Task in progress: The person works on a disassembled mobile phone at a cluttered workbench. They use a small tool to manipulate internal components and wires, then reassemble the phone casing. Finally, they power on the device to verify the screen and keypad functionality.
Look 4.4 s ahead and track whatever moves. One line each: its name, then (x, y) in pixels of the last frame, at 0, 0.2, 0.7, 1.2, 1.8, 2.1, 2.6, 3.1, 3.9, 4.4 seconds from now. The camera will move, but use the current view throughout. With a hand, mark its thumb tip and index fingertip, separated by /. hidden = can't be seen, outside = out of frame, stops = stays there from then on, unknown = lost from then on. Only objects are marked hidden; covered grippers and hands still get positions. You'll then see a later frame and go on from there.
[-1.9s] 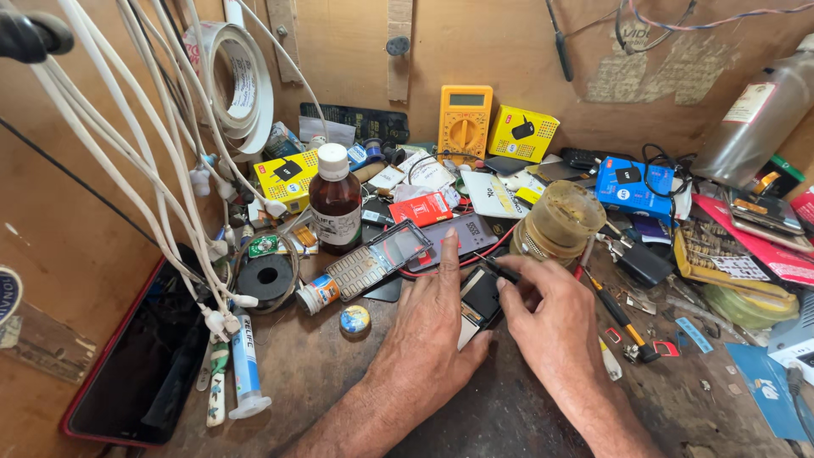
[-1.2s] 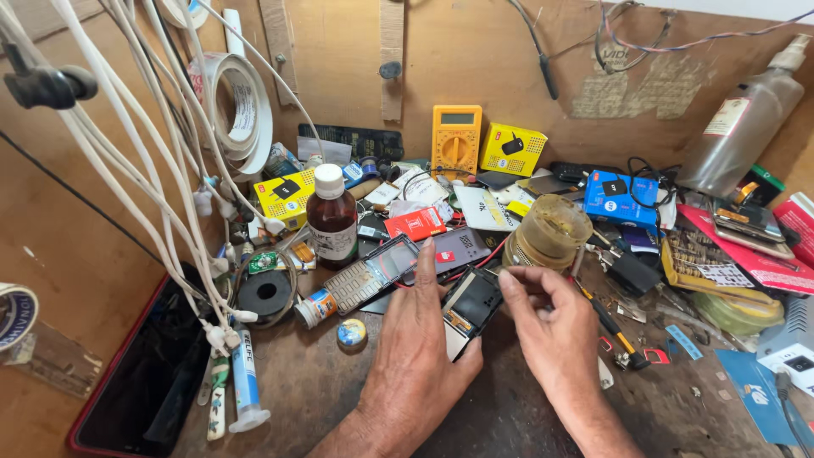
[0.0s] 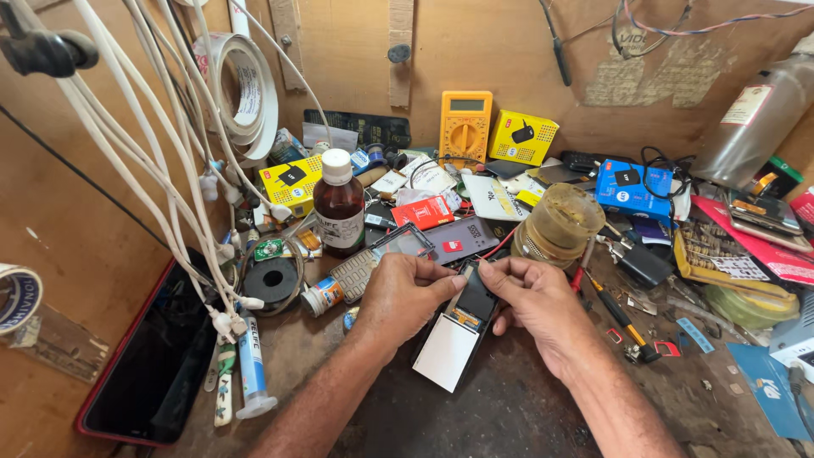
opened black keypad phone: (459, 326) (459, 327) (456, 316) (454, 311) (454, 313) (457, 314) (457, 312) (452, 308) (446, 310) (457, 300)
left hand: (460, 284)/(454, 285) (459, 287)/(450, 286) (448, 272)/(439, 274) (446, 271)/(436, 273) (448, 270)/(437, 272) (443, 266)/(442, 274) (439, 269)/(442, 270) (434, 264)/(442, 261) (436, 264)/(447, 264) (449, 260)/(440, 239)
right hand: (484, 267)/(478, 284) (481, 269)/(477, 284) (502, 273)/(500, 273) (453, 371)/(465, 330) (462, 344)/(470, 323) (472, 278)/(482, 262) (471, 270)/(465, 245) (490, 261)/(482, 243) (480, 271)/(483, 245) (491, 261)/(479, 258)

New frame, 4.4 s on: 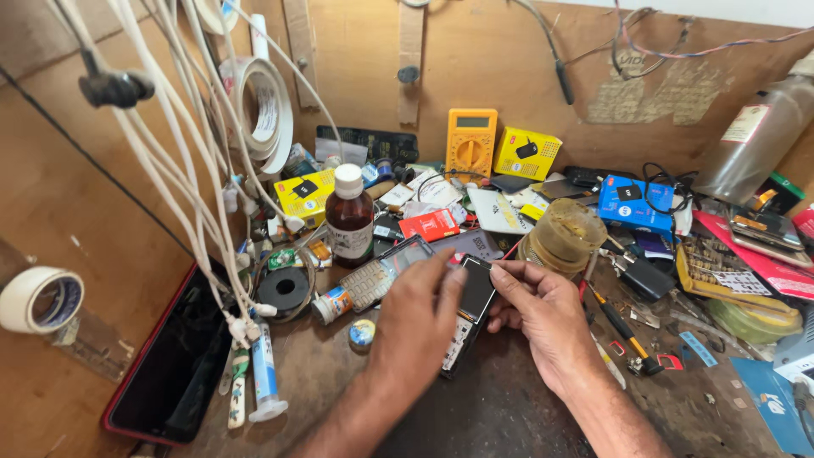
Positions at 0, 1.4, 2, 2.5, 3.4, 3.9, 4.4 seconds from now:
opened black keypad phone: (467, 312) (414, 223) (424, 243) (428, 256) (444, 263) stops
red phone battery: (429, 226) (433, 225) (452, 202) (489, 235) (459, 277) (456, 277) (445, 275)
left hand: (459, 273)/(450, 252) (410, 242)/(406, 213) (412, 247)/(428, 231) (408, 247)/(437, 243) (419, 255)/(445, 250) (423, 255)/(456, 251) (420, 256)/(444, 248)
right hand: (500, 274)/(489, 271) (444, 232)/(422, 211) (454, 207)/(457, 192) (513, 229)/(497, 223) (477, 262)/(481, 245) (470, 267)/(467, 240) (456, 275)/(458, 238)

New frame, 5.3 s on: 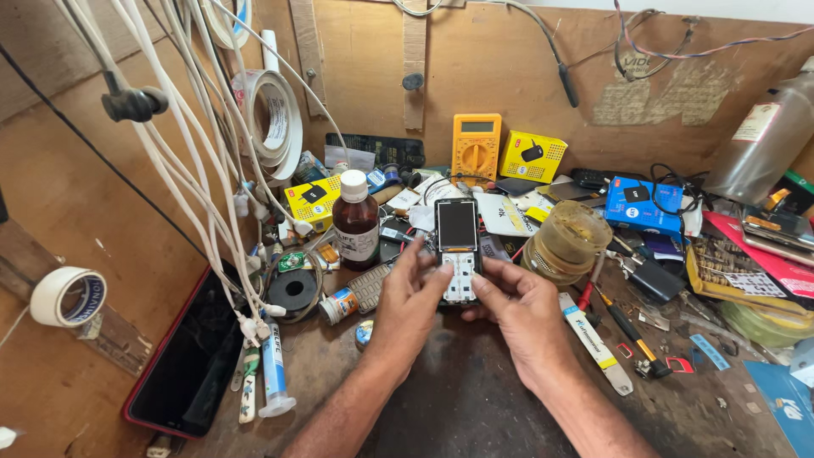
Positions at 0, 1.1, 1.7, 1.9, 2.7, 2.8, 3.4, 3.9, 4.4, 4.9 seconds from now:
left hand: (444, 267)/(423, 238) (455, 285)/(450, 270) (455, 291)/(418, 227) (457, 294)/(417, 221) (455, 293)/(421, 232) stops
right hand: (476, 280)/(469, 262) (478, 285)/(471, 274) stops

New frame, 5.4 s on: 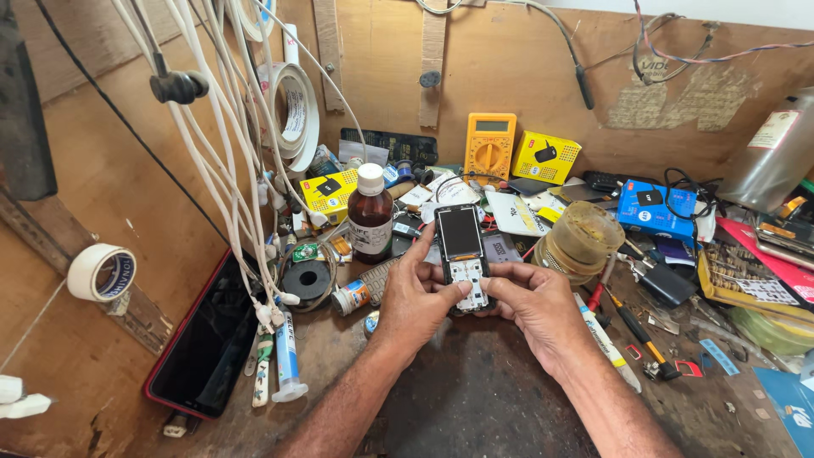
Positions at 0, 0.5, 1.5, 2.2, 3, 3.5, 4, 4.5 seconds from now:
left hand: (466, 288)/(434, 224) (469, 292)/(416, 205) (467, 294)/(428, 212) stops

